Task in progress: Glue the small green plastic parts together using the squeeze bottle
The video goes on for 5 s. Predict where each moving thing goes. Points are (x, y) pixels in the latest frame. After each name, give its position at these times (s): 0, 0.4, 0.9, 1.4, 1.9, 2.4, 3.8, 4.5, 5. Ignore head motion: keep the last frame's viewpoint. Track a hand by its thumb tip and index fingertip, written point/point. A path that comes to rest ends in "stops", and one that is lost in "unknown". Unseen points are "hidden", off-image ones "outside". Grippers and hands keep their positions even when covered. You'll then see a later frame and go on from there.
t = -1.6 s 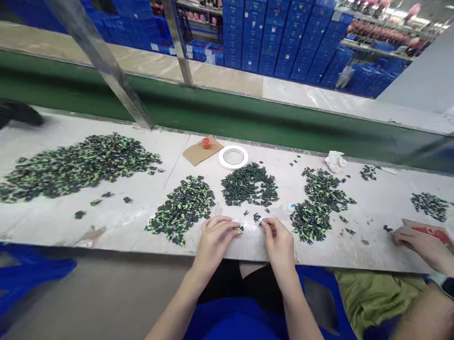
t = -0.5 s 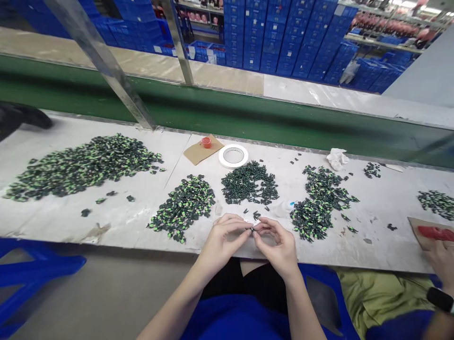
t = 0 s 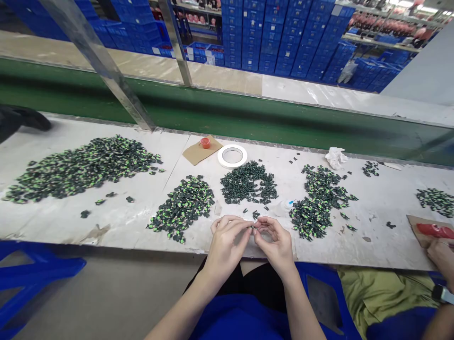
clear squeeze glue bottle with blue tip: (283, 207) (283, 207) (283, 207) (284, 207) (282, 221) (266, 227) (266, 226) (290, 209) (283, 206)
small black and lime plastic part: (253, 227) (253, 227) (303, 223) hidden hidden hidden hidden hidden hidden
tiny dark green plastic piece: (254, 227) (254, 227) (304, 223) hidden hidden hidden hidden hidden hidden
small black and lime plastic part: hidden hidden hidden (216, 211) (238, 230) stops
left hand: (248, 229)/(255, 225) (250, 232)/(254, 224) (228, 216)/(228, 211) (213, 213)/(219, 217) (236, 227)/(241, 221) (234, 227)/(237, 229) (235, 226)/(236, 230) (236, 228)/(237, 226) (236, 227)/(239, 228)
right hand: (254, 232)/(256, 221) (254, 232)/(258, 221) (298, 224)/(303, 220) (277, 209)/(286, 205) (282, 220)/(281, 220) (266, 222)/(269, 235) (265, 222)/(268, 234) (280, 210)/(298, 210) (258, 214)/(253, 210)

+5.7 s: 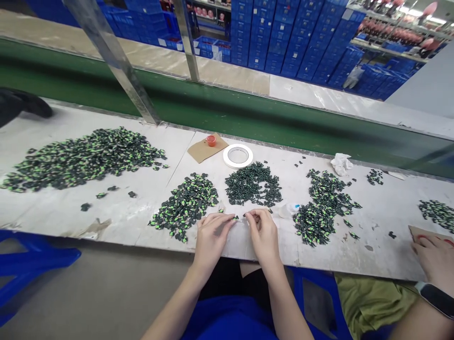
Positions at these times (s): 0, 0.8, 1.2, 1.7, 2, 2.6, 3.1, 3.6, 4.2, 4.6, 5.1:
clear squeeze glue bottle with blue tip: (289, 210) (289, 210) (289, 210) (289, 210) (289, 210) (289, 210) (291, 219) (292, 229) (272, 228) stops
small black and lime plastic part: (236, 218) (250, 225) (254, 231) (258, 234) (258, 234) hidden hidden hidden hidden hidden hidden
tiny dark green plastic piece: (245, 215) (252, 225) (256, 231) (259, 234) (259, 234) hidden hidden hidden hidden hidden hidden
small black and lime plastic part: (221, 211) (221, 211) (221, 211) (221, 211) (221, 211) (222, 212) (221, 213) (244, 226) stops
left hand: (233, 220)/(236, 217) (247, 228)/(250, 226) (252, 233)/(257, 231) (253, 233)/(259, 233) (251, 233)/(260, 235) (212, 212)/(226, 214) (216, 208)/(224, 217) (246, 228)/(244, 223) (242, 228)/(242, 226) stops
right hand: (249, 213)/(246, 218) (253, 230)/(257, 219) (256, 235)/(261, 225) (260, 237)/(264, 223) (257, 238)/(263, 226) (294, 219)/(306, 211) (280, 219)/(289, 215) (292, 225)/(287, 225) (269, 223)/(268, 231) stops

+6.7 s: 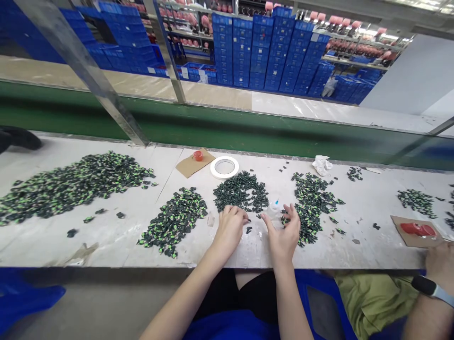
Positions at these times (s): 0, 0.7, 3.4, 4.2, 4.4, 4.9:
small black and lime plastic part: (248, 221) (235, 234) hidden hidden hidden hidden
left hand: (243, 220)/(248, 223) (229, 235)/(234, 234) (447, 277)/(437, 265) (248, 234)/(250, 220) (207, 219)/(209, 211) (200, 212)/(202, 194)
right hand: (264, 214)/(288, 204) (241, 233)/(237, 235) unknown

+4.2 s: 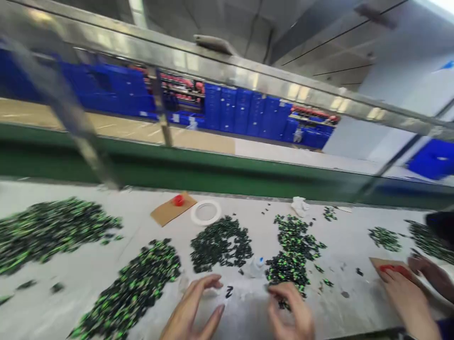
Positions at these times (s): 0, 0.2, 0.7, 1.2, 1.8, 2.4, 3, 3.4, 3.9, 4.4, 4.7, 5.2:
clear squeeze glue bottle with blue tip: (255, 267) (255, 267) (255, 267) (259, 269) (278, 283) (253, 292) (245, 292) (244, 292) (245, 293) (246, 294) (245, 294) (260, 270)
small black and lime plastic part: hidden hidden hidden hidden (189, 255) (216, 299) (219, 299) (218, 300) (218, 299) (219, 299) (218, 299) (215, 298)
left hand: (226, 298)/(229, 277) (176, 283)/(180, 270) (167, 272)/(174, 246) (169, 293)/(187, 268) (179, 255)/(189, 259) (206, 298)/(210, 290) (212, 296)/(215, 296) (213, 297)/(214, 293) (213, 299)/(214, 295) (213, 298)/(215, 298) (213, 298)/(214, 298) (213, 291)/(218, 289)
right hand: (281, 290)/(277, 287) (301, 266)/(302, 264) (257, 273)/(271, 252) (252, 270)/(262, 264) (277, 285)/(277, 278) (253, 287)/(253, 287) (244, 288)/(244, 299) (243, 287)/(243, 299) (242, 288)/(244, 302) (244, 287)/(245, 304) (244, 287)/(246, 307) (252, 273)/(268, 268)

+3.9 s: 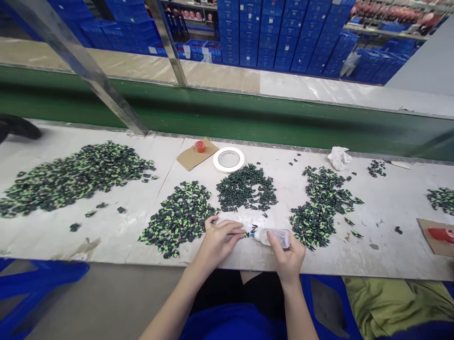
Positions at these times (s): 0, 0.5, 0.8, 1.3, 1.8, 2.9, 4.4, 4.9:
clear squeeze glue bottle with blue tip: (272, 237) (273, 238) (272, 237) (288, 220) (284, 222) stops
small black and lime plastic part: (247, 234) (248, 234) (247, 234) (244, 233) (245, 233) (251, 231) (259, 242) hidden
tiny dark green plastic piece: hidden hidden hidden hidden (266, 234) (253, 231) (261, 242) hidden
left hand: (242, 233)/(243, 231) (242, 232)/(244, 232) (242, 233)/(244, 233) (242, 228)/(247, 227) (243, 226)/(247, 227) (250, 236)/(250, 233) (256, 246)/(260, 244) (220, 212)/(221, 213)
right hand: (269, 231)/(270, 241) (271, 231)/(271, 243) (271, 231)/(271, 245) (279, 220)/(296, 219) (268, 235)/(268, 230) (256, 233)/(254, 234) (261, 247)/(259, 236) (306, 231)/(315, 222)

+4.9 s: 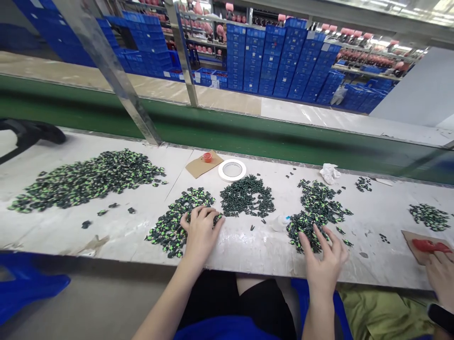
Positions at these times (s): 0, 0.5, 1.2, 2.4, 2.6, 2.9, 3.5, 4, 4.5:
clear squeeze glue bottle with blue tip: (281, 224) (285, 225) (271, 236) (269, 235) (269, 235) (268, 235) (279, 225) (277, 215) (277, 215)
small black and lime plastic part: (219, 217) (226, 224) (242, 237) (243, 237) (243, 237) (242, 238) (242, 239) (239, 238) (236, 232)
left hand: (221, 216)/(222, 219) (226, 224)/(230, 226) (240, 239)/(239, 227) (240, 239)/(238, 229) (240, 238)/(238, 229) (240, 238)/(238, 229) (238, 241)/(239, 235) (235, 236)/(239, 238) (231, 232)/(236, 231)
right hand: (300, 235)/(308, 227) (275, 228)/(283, 224) (272, 230)/(270, 241) (270, 229)/(270, 242) (270, 229)/(270, 242) (269, 228)/(269, 241) (274, 227)/(288, 227) (268, 229)/(277, 222) (251, 229)/(247, 230)

